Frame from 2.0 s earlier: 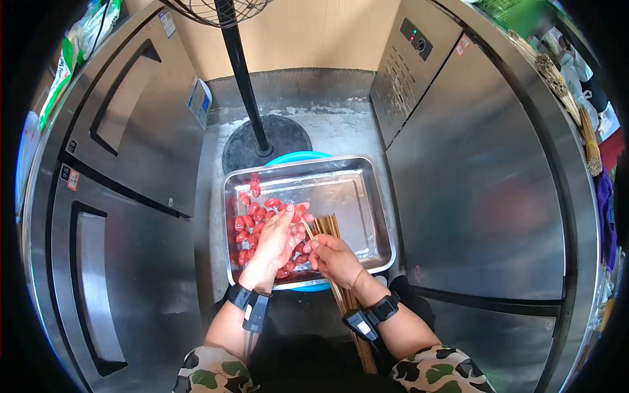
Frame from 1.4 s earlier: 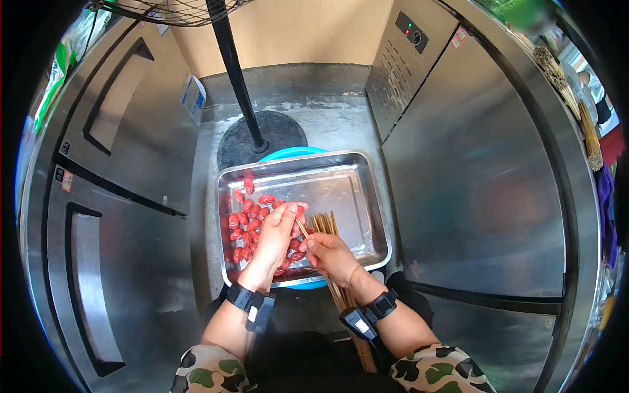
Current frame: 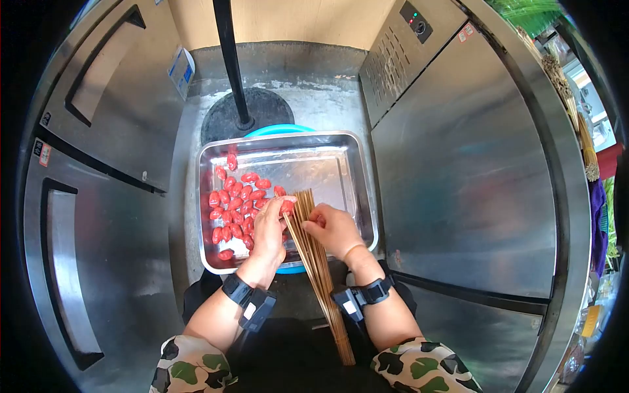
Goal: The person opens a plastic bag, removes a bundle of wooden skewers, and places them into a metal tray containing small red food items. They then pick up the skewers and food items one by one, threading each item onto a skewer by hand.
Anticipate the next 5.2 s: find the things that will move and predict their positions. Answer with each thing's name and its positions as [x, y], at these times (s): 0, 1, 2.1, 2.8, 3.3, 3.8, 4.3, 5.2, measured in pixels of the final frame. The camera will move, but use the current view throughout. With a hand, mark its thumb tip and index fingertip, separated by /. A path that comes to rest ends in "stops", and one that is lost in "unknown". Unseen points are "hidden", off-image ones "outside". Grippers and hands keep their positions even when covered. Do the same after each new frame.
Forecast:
wooden skewer: [313, 278] [310, 278] [329, 280] hidden hidden hidden hidden hidden
wooden skewer: hidden hidden [333, 270] [318, 278] [316, 273] [316, 274] stops
small red sausage: hidden hidden hidden [271, 185] [281, 185] [282, 188] [286, 191] [292, 205]
left hand: [281, 199]/[291, 199] [274, 201]/[284, 201] [267, 245]/[266, 237] [271, 187]/[277, 182] [276, 185]/[285, 181] [283, 191]/[287, 182] [282, 192]/[289, 185] [280, 197]/[295, 201]
right hand: [306, 225]/[315, 220] [304, 225]/[309, 220] [317, 213]/[314, 219] [302, 218]/[294, 225] [293, 221]/[285, 229] [293, 222]/[285, 229] [293, 220]/[287, 229] [286, 221]/[282, 229]

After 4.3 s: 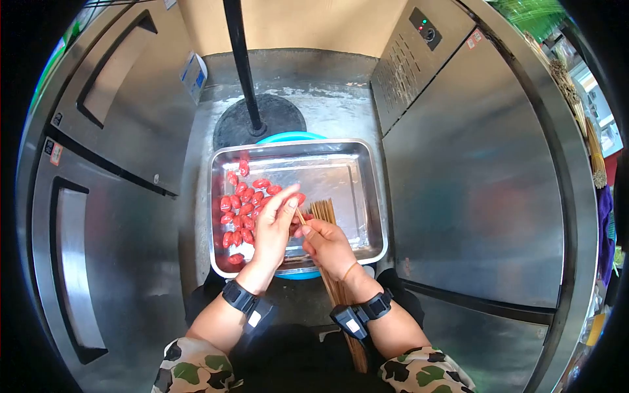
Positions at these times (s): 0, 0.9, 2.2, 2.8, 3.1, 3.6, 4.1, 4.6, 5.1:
small red sausage: [297, 198] [303, 212] [308, 215] stops
small red sausage: hidden hidden hidden hidden hidden [271, 196] [280, 197] [285, 197] [285, 199]
left hand: [294, 199]/[300, 192] [291, 204]/[306, 208] [304, 208]/[313, 206] [276, 258]/[281, 247] [278, 250]/[281, 241] [265, 188]/[279, 192] [274, 189]/[290, 192] [281, 195]/[290, 195] [280, 190]/[294, 195]
right hand: [303, 227]/[298, 235] [297, 227]/[292, 235] [316, 227]/[302, 232] [320, 220]/[309, 226] [318, 220]/[308, 225] [298, 227]/[288, 234] stops

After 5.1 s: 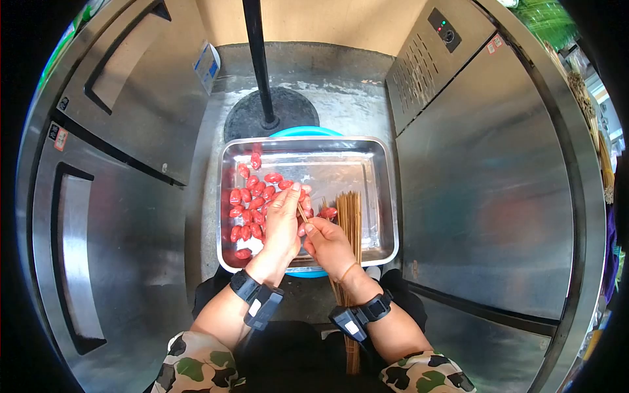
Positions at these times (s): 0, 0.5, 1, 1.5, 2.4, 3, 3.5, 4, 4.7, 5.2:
wooden skewer: hidden hidden hidden [341, 273] [349, 277] [340, 281] [328, 282] [329, 281] [333, 283] [339, 283]
small red sausage: [300, 196] [318, 209] [313, 210] [315, 211] [330, 212] [340, 212] stops
small red sausage: hidden hidden hidden hidden hidden [293, 199] [293, 193] [297, 194] [307, 199] [322, 208]
left hand: [294, 186]/[308, 192] [308, 202]/[318, 205] [306, 200]/[317, 204] [309, 203]/[321, 202] [298, 236]/[304, 226] [287, 191]/[299, 190] [289, 185]/[303, 187] [297, 189]/[306, 188] [303, 189]/[314, 195] [313, 201]/[327, 208]
right hand: [305, 226]/[299, 233] [310, 222]/[305, 224] [334, 230]/[343, 222] [335, 223]/[339, 225] [339, 223]/[335, 226] [326, 223]/[316, 229] [303, 230]/[294, 236] [305, 228]/[297, 236] [309, 226]/[303, 234] [316, 219]/[311, 228]

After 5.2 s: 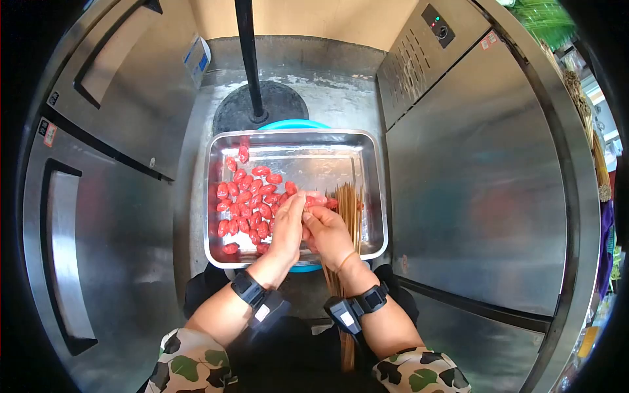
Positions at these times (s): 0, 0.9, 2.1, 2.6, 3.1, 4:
wooden skewer: hidden hidden [346, 264] [331, 261] [318, 272] [299, 263]
small red sausage: [310, 201] [321, 197] hidden [305, 199] [305, 199] hidden
small red sausage: hidden [297, 196] hidden [296, 187] [283, 178] [284, 181]
left hand: [300, 194]/[315, 201] [296, 184]/[301, 195] [324, 207]/[329, 199] [290, 178]/[306, 182] [277, 168]/[294, 173] [285, 180]/[289, 178]
right hand: [304, 213]/[299, 222] [319, 222]/[326, 220] [344, 207]/[350, 206] [330, 197]/[315, 200] [291, 212]/[280, 215] [287, 206]/[284, 217]

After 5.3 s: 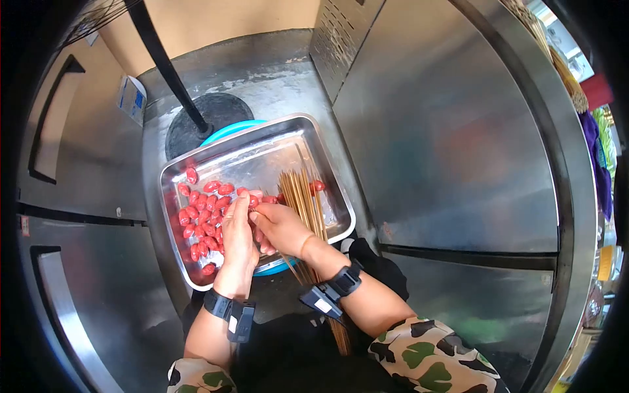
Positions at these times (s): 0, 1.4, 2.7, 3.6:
wooden skewer: hidden [284, 247] [281, 264] [277, 269]
left hand: [242, 194]/[256, 194] [264, 199]/[265, 190] [212, 191]/[225, 186] [222, 188]/[237, 185]
right hand: [254, 216]/[254, 225] [271, 203]/[262, 206] [255, 211]/[246, 215] [244, 220]/[238, 227]

